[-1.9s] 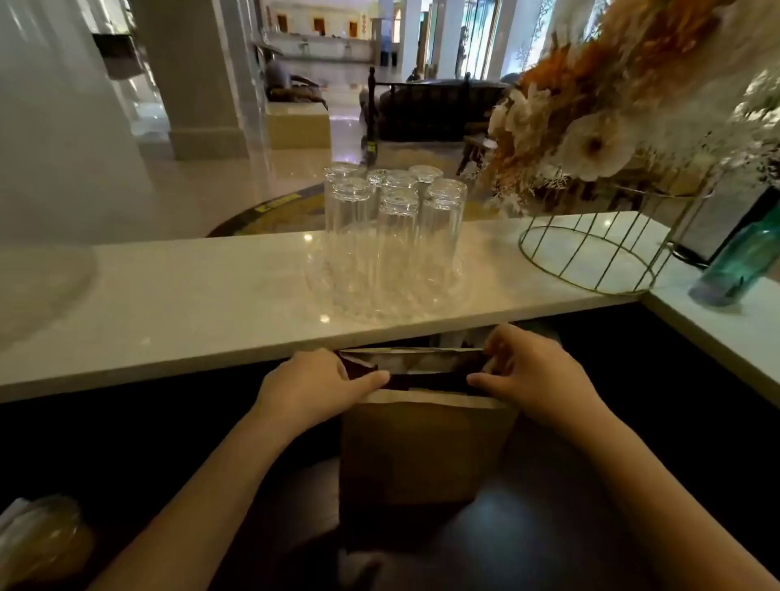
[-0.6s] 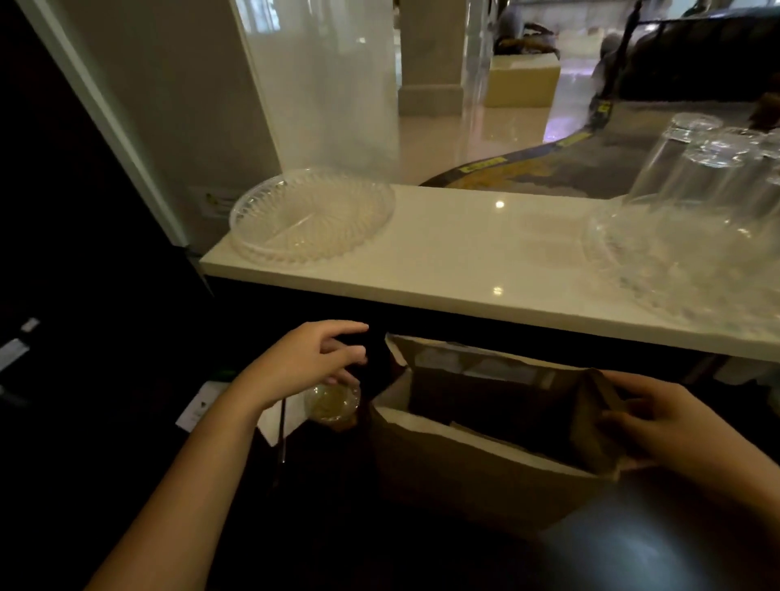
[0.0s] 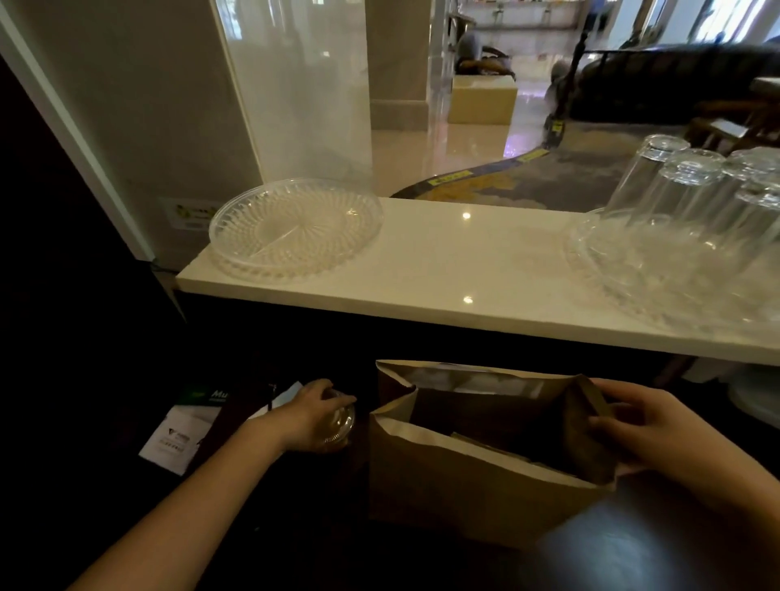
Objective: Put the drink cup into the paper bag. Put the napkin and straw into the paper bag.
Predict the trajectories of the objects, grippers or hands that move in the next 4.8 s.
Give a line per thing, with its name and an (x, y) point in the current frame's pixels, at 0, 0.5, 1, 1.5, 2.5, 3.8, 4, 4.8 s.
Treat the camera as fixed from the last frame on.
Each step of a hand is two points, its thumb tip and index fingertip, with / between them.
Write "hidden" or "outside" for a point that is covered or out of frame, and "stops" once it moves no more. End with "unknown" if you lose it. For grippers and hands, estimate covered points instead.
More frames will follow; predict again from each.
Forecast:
brown paper bag: (487, 453) (486, 458) (492, 484) (491, 480) (487, 494) (401, 453) (405, 454) (400, 471)
clear plastic cup of orange drink: (335, 424) (328, 368) (553, 410) (504, 432) (478, 487) hidden hidden hidden
white napkin and black straw: (279, 400) (279, 400) (279, 400) (279, 400) (279, 400) (284, 426) (286, 435) (435, 362)
left hand: (334, 443)/(355, 391) (328, 390)/(350, 327) (561, 449)/(590, 357) (517, 459)/(514, 406) (481, 481)/(493, 439) (278, 424)/(267, 415) (281, 432)/(273, 435) (417, 350)/(425, 331)
right hand: (588, 423)/(567, 401) (587, 426)/(564, 400) (587, 429)/(572, 402) (586, 428)/(573, 393) (598, 441)/(596, 397) (502, 424)/(478, 387) (503, 422)/(477, 388) (498, 418)/(473, 391)

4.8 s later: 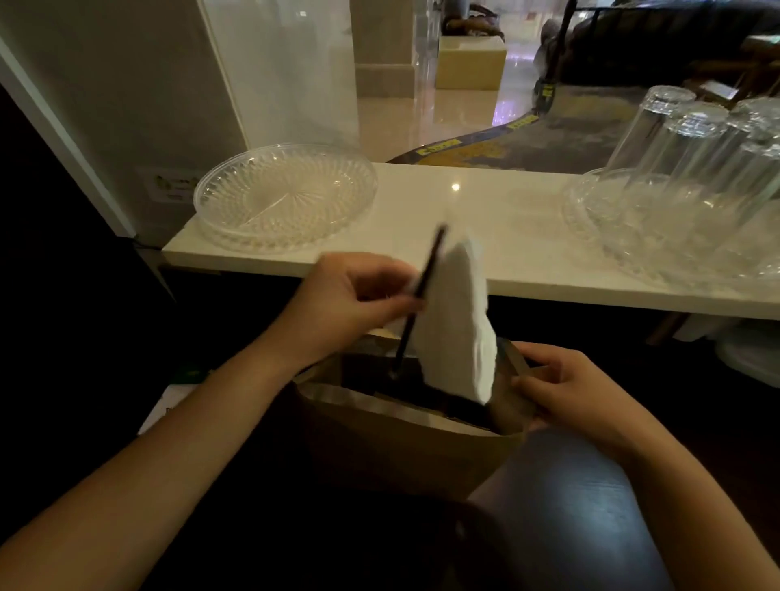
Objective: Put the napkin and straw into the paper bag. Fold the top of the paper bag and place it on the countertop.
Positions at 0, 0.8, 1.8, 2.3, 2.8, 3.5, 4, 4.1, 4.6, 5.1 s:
brown paper bag: (408, 433) (415, 418) (406, 426) (413, 417) (469, 423) (484, 431) (483, 438) (483, 441) (490, 442) (487, 425)
white napkin and black straw: (448, 319) (453, 396) hidden hidden hidden hidden hidden hidden hidden hidden
left hand: (425, 311)/(435, 289) (389, 298)/(402, 296) (342, 405)/(343, 388) (368, 384)/(363, 363) (406, 355)/(409, 307) (429, 374)/(428, 370) (566, 380)/(563, 378) (556, 380)/(555, 375) (444, 372)/(453, 371) (419, 356)/(422, 356)
right hand: (504, 378)/(479, 352) (517, 368)/(492, 338) (474, 420)/(465, 410) (465, 387)/(465, 369) (544, 353)/(535, 324) (560, 371)/(568, 358) (559, 382)/(569, 385) (561, 383)/(574, 390) (570, 383)/(592, 396) (575, 378)/(583, 379)

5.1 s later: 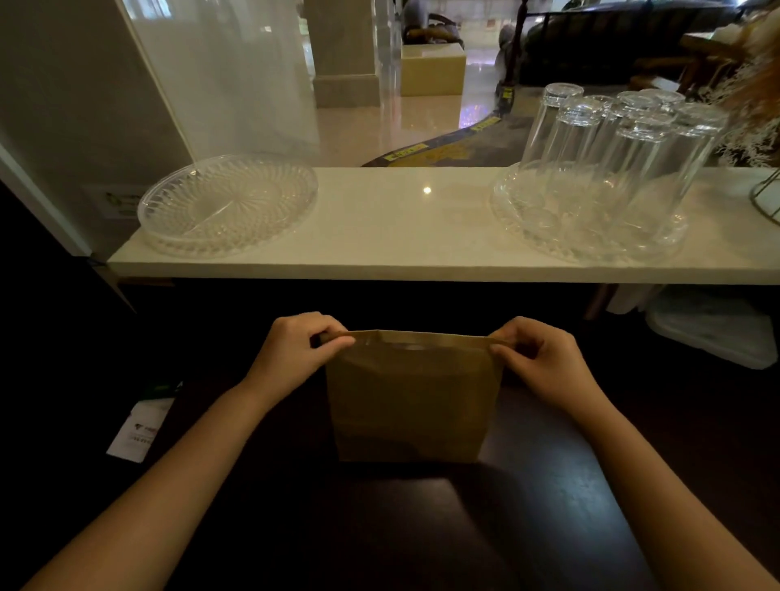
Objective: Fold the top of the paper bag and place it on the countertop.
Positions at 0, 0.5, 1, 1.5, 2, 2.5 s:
brown paper bag: (412, 395) (412, 397) (406, 388) (404, 253) (409, 95) (410, 134)
left hand: (349, 339)/(351, 339) (345, 392)/(335, 359) (347, 405)/(331, 357) (322, 271)/(306, 207) (337, 96)/(320, 40) (356, 137)/(339, 98)
right hand: (490, 347)/(489, 344) (485, 393)/(482, 369) (483, 400)/(480, 358) (494, 265)/(501, 223) (496, 99)/(500, 58) (478, 137)/(483, 107)

